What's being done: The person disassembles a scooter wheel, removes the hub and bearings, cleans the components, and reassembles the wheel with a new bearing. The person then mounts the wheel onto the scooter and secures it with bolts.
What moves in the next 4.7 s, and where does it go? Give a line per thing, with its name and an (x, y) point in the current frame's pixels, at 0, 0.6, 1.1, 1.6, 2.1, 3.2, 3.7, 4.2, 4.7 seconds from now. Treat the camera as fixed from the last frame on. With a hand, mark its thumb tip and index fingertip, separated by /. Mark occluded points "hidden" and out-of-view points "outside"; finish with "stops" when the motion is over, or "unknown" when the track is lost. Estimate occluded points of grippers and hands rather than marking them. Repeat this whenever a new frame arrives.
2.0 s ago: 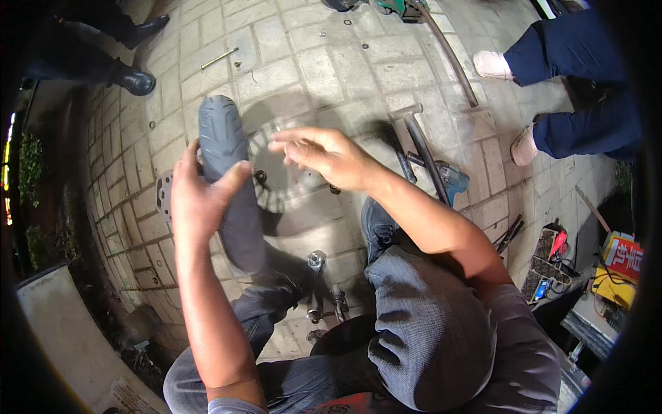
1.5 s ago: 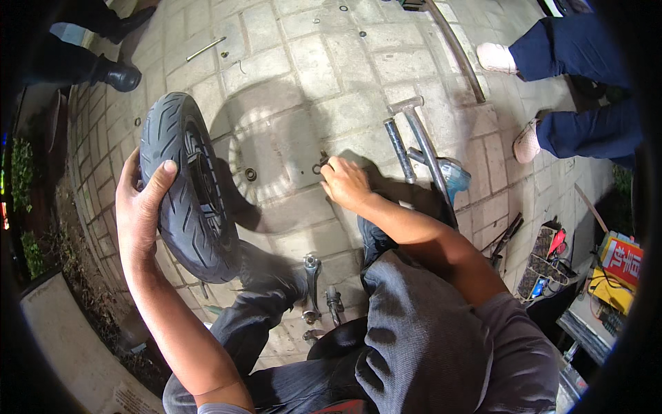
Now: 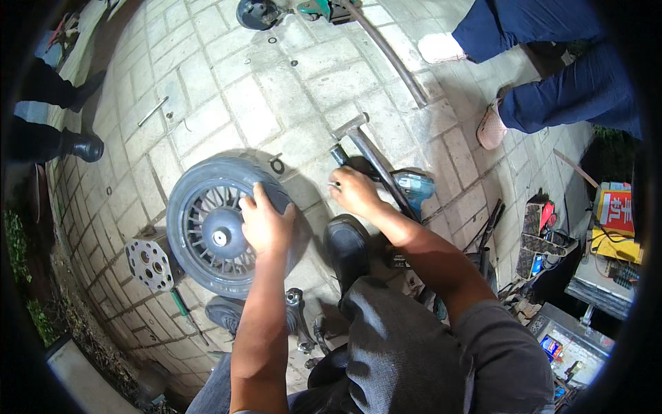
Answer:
brown seal ring: (335, 184) (303, 209) (247, 251) (200, 289) (220, 285) (300, 179) (232, 227) (220, 234) (219, 236)
left hand: (288, 208)/(256, 183) (205, 285)/(189, 265) (250, 293)/(243, 276) (219, 282)/(226, 275) (236, 280)/(240, 274) (286, 298)/(285, 302) (271, 296)/(276, 291) (267, 297)/(273, 290) (257, 287)/(266, 297)
right hand: (330, 187)/(335, 180) (305, 144)/(303, 138) (281, 252)/(252, 211) (237, 290)/(209, 261) (254, 288)/(227, 264) (305, 175)/(308, 160) (246, 225)/(253, 219) (229, 230)/(244, 226) (370, 170)/(381, 150)

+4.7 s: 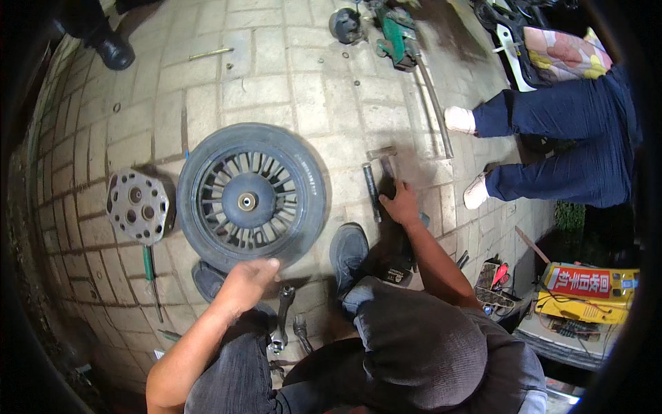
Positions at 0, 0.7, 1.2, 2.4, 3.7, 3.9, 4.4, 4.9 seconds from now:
metal-handled hammer: (393, 181) (404, 198) (484, 166) (327, 343) (260, 281) (284, 261) (291, 282) (266, 295)
left hand: (276, 265)/(276, 279) (181, 235)/(192, 231) outside outside/(311, 408) outside/(319, 404) (364, 413)/(334, 395) outside outside
right hand: (384, 195)/(397, 182) (388, 209)/(398, 209) (454, 156)/(462, 135) (270, 233)/(280, 237) (273, 216)/(283, 227) (290, 219)/(295, 224) (298, 227)/(308, 232) (285, 227)/(299, 231)

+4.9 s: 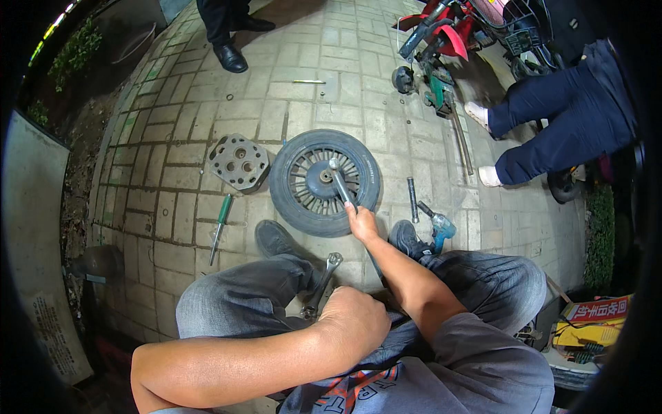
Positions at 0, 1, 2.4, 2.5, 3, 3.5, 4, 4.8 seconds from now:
scooter wheel with tire: (325, 182) (325, 182) (325, 182) (325, 182) (327, 182) (325, 89) (334, 141) (331, 139)
metal-handled hammer: (344, 194) (344, 192) (435, 183) (446, 189) stops
left hand: (367, 328)/(359, 328) (365, 328)/(359, 327) (320, 245)/(295, 230) (315, 248)/(293, 236) (343, 250)/(314, 237) (341, 272)/(317, 252) (342, 281)/(315, 266) (400, 246)/(371, 239)
right hand: (347, 203)/(354, 215) (347, 202)/(355, 214) (426, 187)/(430, 193) (432, 189)/(436, 194) (365, 192)/(365, 196) (329, 106)/(339, 83) (329, 192)/(327, 185) (371, 199)/(379, 198)

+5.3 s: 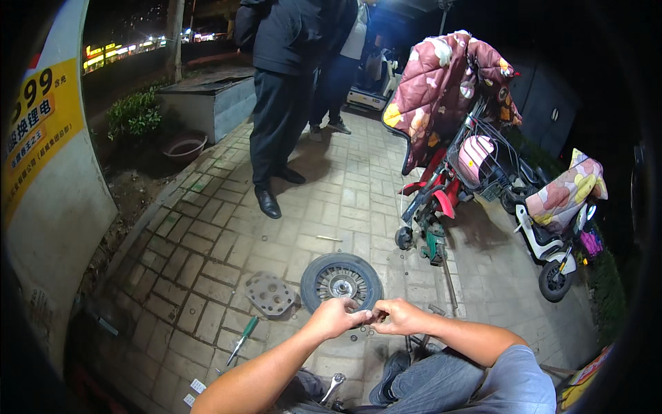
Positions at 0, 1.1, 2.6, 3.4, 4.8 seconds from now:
rusty spacer tube: (372, 316) (368, 315) (417, 325) (431, 333) (427, 332)
left hand: (366, 314)/(353, 309) (354, 325)/(352, 320) (392, 335)/(388, 324) (387, 357)/(386, 340) (378, 345)/(375, 338)
right hand: (373, 327)/(376, 318) (370, 330)/(370, 320) (405, 335)/(406, 324) (397, 357)/(407, 344) (391, 333)/(384, 343)

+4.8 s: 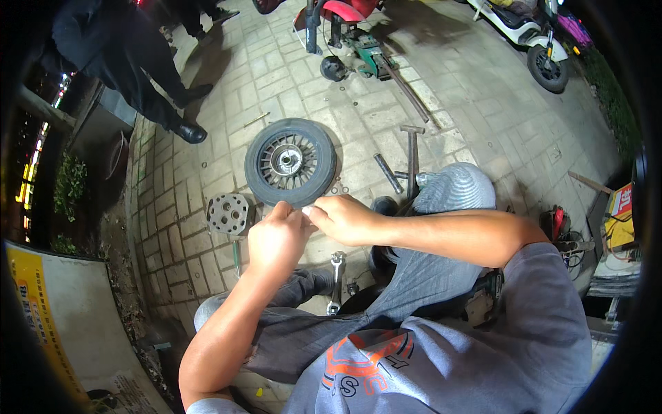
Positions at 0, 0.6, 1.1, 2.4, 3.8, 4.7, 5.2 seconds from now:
rusty spacer tube: (306, 215) (302, 201) (296, 201) (293, 151) (288, 160) hidden hidden
new steel bearing: hidden hidden hidden (281, 210) (285, 211) (284, 211) (265, 231)
clear plastic wrapper: hidden hidden hidden (285, 210) (288, 205) (285, 209) (265, 230)
left hand: (310, 228)/(298, 222) (307, 220)/(297, 206) (302, 220)/(300, 203) (280, 211)/(280, 201) (280, 204)/(286, 203) (284, 207)/(286, 212) (259, 221)/(266, 225)
right hand: (308, 209)/(316, 221) (304, 208)/(321, 196) (297, 207)/(311, 200) (289, 153)/(303, 156) (296, 169)/(297, 166) (287, 211)/(292, 211) (269, 239)/(274, 237)

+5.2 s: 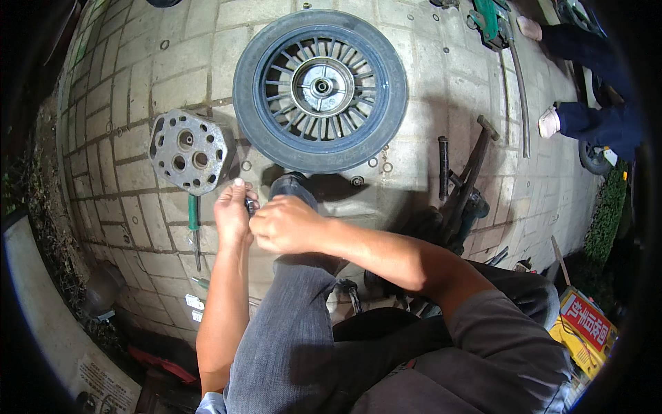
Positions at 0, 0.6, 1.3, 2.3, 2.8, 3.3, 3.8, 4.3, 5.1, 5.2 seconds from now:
steel punch rod: (443, 168) (443, 168) (445, 157) (339, 172) (348, 89) (330, 72) (329, 77) (322, 78) (327, 85) (332, 84)
new steel bearing: (250, 206) (265, 195) (281, 192) (300, 172) (318, 102) (320, 87) (321, 89) (318, 91) hidden hidden
left hand: (240, 179)/(250, 187) (236, 199)/(236, 187) (266, 186)/(279, 177) (291, 180)/(302, 158) (321, 119)/(316, 98) (315, 98)/(315, 74) (309, 104)/(315, 77) (307, 102)/(310, 73) (334, 86)/(333, 72) (338, 87)/(336, 73)
right hand: (259, 233)/(269, 229) (273, 164)/(258, 183) (437, 159)/(448, 157) (349, 178)/(352, 155) (350, 94)/(358, 77) (332, 78)/(338, 60) (331, 82)/(337, 63) (326, 83)/(330, 62) (460, 172)/(468, 178) (465, 170)/(469, 177)

